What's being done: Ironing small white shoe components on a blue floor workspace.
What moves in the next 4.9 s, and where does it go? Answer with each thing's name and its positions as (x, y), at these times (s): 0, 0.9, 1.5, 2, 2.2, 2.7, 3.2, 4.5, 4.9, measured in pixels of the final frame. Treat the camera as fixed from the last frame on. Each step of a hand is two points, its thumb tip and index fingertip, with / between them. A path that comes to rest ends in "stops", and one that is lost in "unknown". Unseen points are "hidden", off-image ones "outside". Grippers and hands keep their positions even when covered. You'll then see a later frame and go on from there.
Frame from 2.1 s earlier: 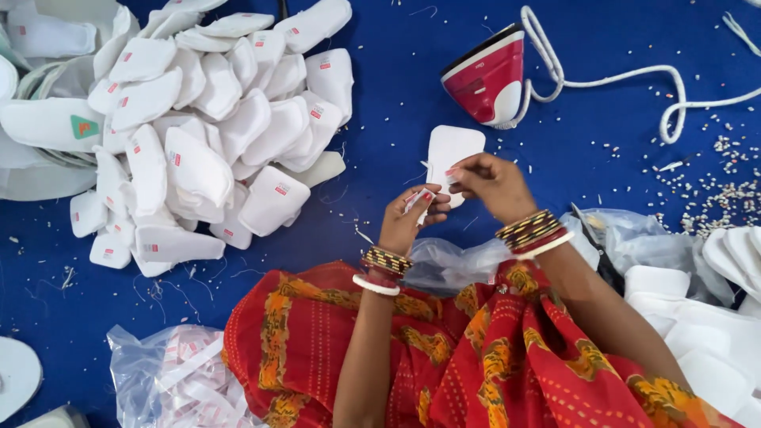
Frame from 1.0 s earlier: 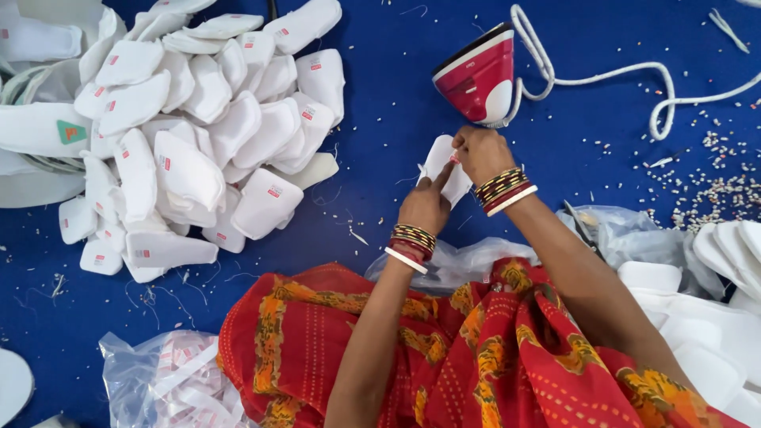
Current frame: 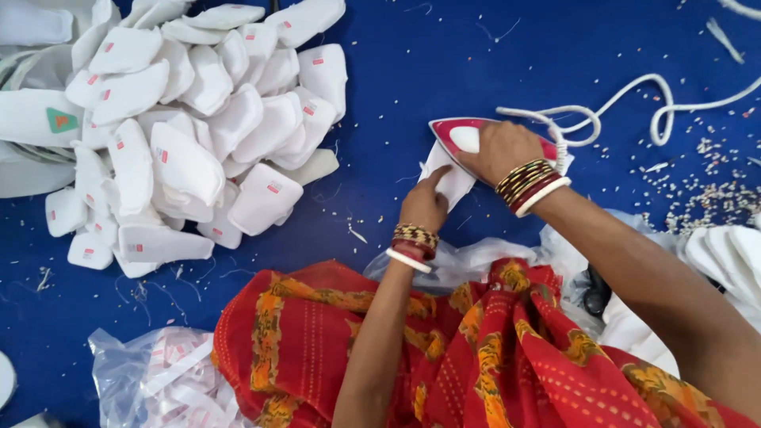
pink and white iron: (487, 149) (467, 133) (475, 31) (484, 72) stops
strip of red and white labels: hidden hidden hidden (328, 222) (392, 220) (401, 220) (391, 207) (417, 219) (412, 219)
white shoe tongue piece: (448, 176) (444, 182) (312, 146) (110, 187) stops
white shoe tongue piece: hidden hidden hidden hidden hidden (678, 203) (428, 189) (432, 196) (432, 196)
left hand: (437, 200)/(448, 164) (441, 193)/(415, 194) (303, 202)/(290, 187) (325, 217)/(325, 200) (383, 217)/(395, 196) (405, 214)/(414, 192) (398, 206)/(398, 194) (412, 214)/(424, 205) (419, 212)/(429, 207)
right hand: (454, 152)/(490, 142) (434, 139)/(464, 127) (459, 69)/(490, 52) (561, 151)/(569, 127) (686, 243)/(737, 213) (660, 214)/(694, 189) (423, 202)/(427, 160) (427, 211)/(426, 198) (429, 207)/(429, 199)

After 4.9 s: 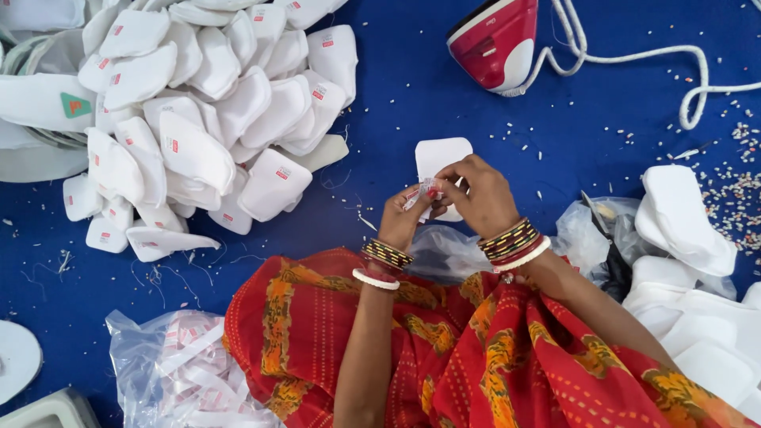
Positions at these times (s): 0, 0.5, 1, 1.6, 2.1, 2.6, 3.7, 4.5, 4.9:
pink and white iron: (496, 48) (496, 48) (496, 48) (496, 40) (481, 137) (470, 130) (436, 38) (497, 61) (497, 61)
strip of red and white labels: (422, 197) (421, 205) hidden hidden hidden hidden (394, 193) (403, 202) (420, 204)
white shoe tongue piece: (442, 172) (442, 172) (443, 176) (444, 176) (444, 175) (445, 173) (430, 174) (87, 139) (87, 139)
white shoe tongue piece: (687, 215) (687, 215) (687, 215) (687, 215) (687, 215) (687, 215) (687, 215) (703, 215) (656, 211)
left hand: (429, 190)/(440, 185) (420, 182)/(433, 183) (438, 182)/(444, 163) (436, 190)/(440, 157) (439, 182)/(442, 156) (440, 181)/(428, 190) (413, 183)/(409, 183) (412, 192)/(415, 175) (427, 196)/(433, 174)
right hand: (440, 185)/(440, 177) (451, 165)/(452, 163) (446, 146)/(448, 141) (503, 76)/(539, 52) (446, 141)/(485, 125) (439, 142)/(473, 132) (424, 69)/(463, 43) (642, 177)/(674, 150) (666, 178)/(694, 171)

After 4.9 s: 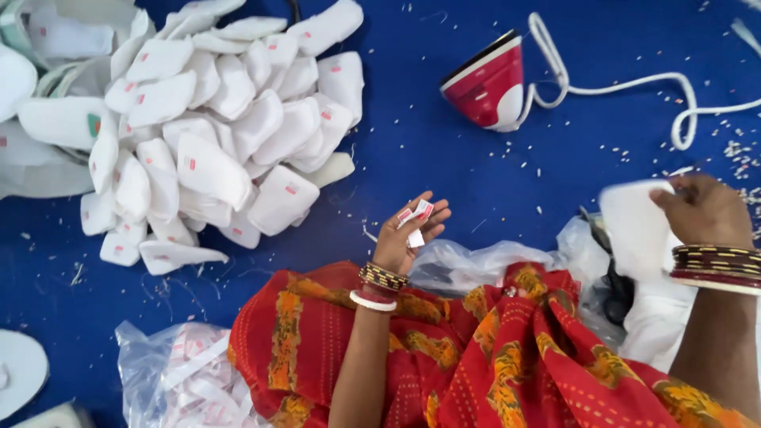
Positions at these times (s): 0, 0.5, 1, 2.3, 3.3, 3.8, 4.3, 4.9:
pink and white iron: (487, 86) (487, 86) (487, 86) (487, 86) (459, 140) (451, 163) (466, 176) (481, 83)
strip of red and white labels: (415, 220) (400, 218) (419, 220) hidden hidden hidden hidden (203, 231)
white shoe tongue piece: (640, 226) (434, 185) (430, 185) (431, 190) (436, 192) (436, 199) (439, 202) (87, 170)
left hand: (421, 212)/(427, 191) (406, 212)/(408, 189) (425, 215)/(425, 188) (433, 206)/(427, 172) (434, 202)/(417, 192) (438, 206)/(416, 212) (440, 205)/(422, 215) (191, 207)/(196, 191)
right hand: (648, 195)/(673, 188) (462, 166)/(474, 170) (454, 205)/(452, 190) (452, 169)/(462, 160) (422, 143)/(453, 133) (420, 171)/(449, 156) (437, 179)/(467, 162) (478, 108)/(497, 90)

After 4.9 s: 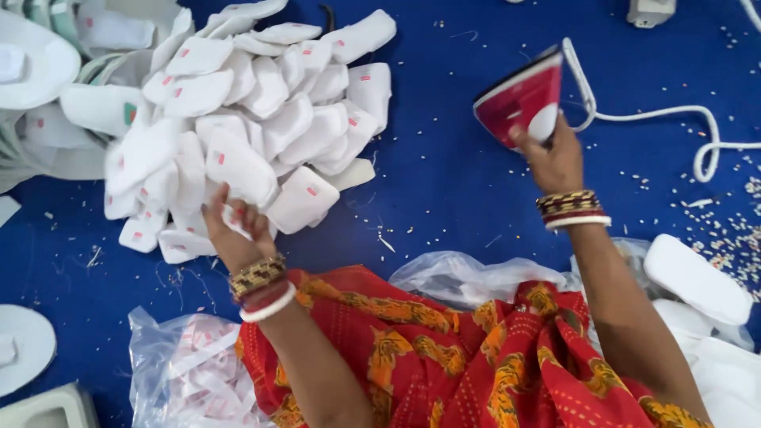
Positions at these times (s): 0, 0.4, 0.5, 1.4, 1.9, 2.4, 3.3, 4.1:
pink and white iron: (523, 102) (538, 114) (538, 114) (538, 114) (538, 114) (538, 114) (526, 114) (495, 176)
strip of red and white labels: (235, 221) (432, 228) (446, 230) (451, 235) (450, 240) hidden hidden hidden
white shoe tongue piece: (145, 152) (273, 178) stops
white shoe tongue piece: (698, 279) (698, 279) (698, 279) (531, 219) (470, 208) (470, 213) (471, 208) (471, 217)
left hand: (227, 197)/(233, 182) (434, 224)/(441, 203) (450, 226)/(461, 206) (457, 226)/(472, 215) (454, 231)/(467, 228) (468, 228)/(471, 204) (470, 233)/(467, 195) (469, 228)/(444, 226)
right hand: (513, 127)/(534, 110) (587, 193)/(602, 176) (630, 245)/(653, 213) (552, 207)/(572, 184) (462, 222)/(465, 213) (473, 193)/(482, 191) (517, 127)/(530, 115) (464, 176)/(494, 164)

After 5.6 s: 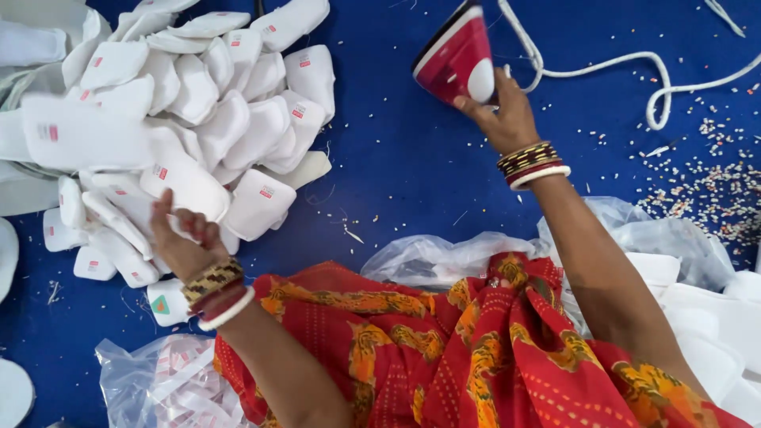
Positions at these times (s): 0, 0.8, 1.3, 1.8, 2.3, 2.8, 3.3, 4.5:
pink and white iron: (458, 62) (463, 80) stops
strip of red and white labels: hidden (394, 215) (385, 215) (394, 210) (407, 213) (402, 200) (415, 199) hidden
white shoe tongue piece: (86, 133) (85, 160) stops
white shoe tongue piece: hidden hidden (451, 193) (430, 182) stops
left hand: (177, 196)/(173, 189) (399, 216)/(407, 193) (388, 221)/(397, 188) (400, 199)/(408, 186) (393, 191)/(419, 188) (419, 190)/(422, 187) (438, 199)/(425, 194) (438, 194)/(426, 189)

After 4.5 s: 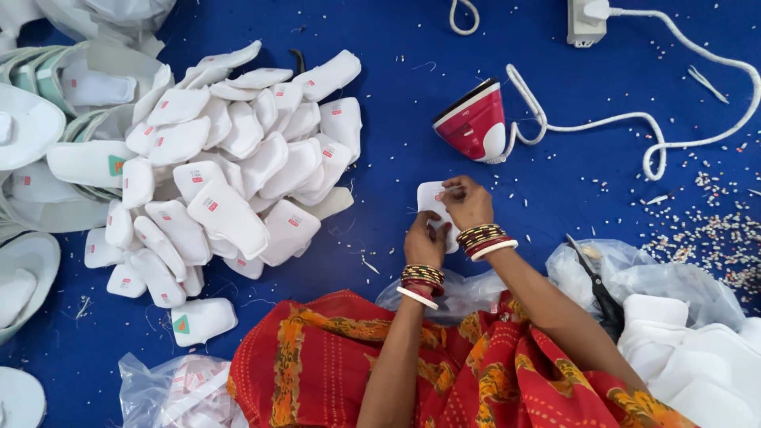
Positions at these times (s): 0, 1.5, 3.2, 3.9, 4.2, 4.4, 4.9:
pink and white iron: (474, 124) (473, 164) (481, 124) (488, 127) stops
strip of red and white labels: hidden hidden hidden (405, 251) (407, 248) (405, 245) (374, 243)
white shoe tongue piece: (438, 212) (450, 211) (163, 161) (185, 170) stops
white shoe tongue piece: hidden hidden hidden hidden outside (558, 200) (445, 200)
left hand: (448, 225)/(437, 220) (452, 230)/(435, 218) (197, 241)/(195, 238) (399, 246)/(416, 227) (409, 248)/(418, 226) (410, 240)/(418, 223) (381, 234)/(387, 230)
right hand: (440, 195)/(445, 187) (433, 176)/(457, 161) (481, 148)/(494, 136) unknown

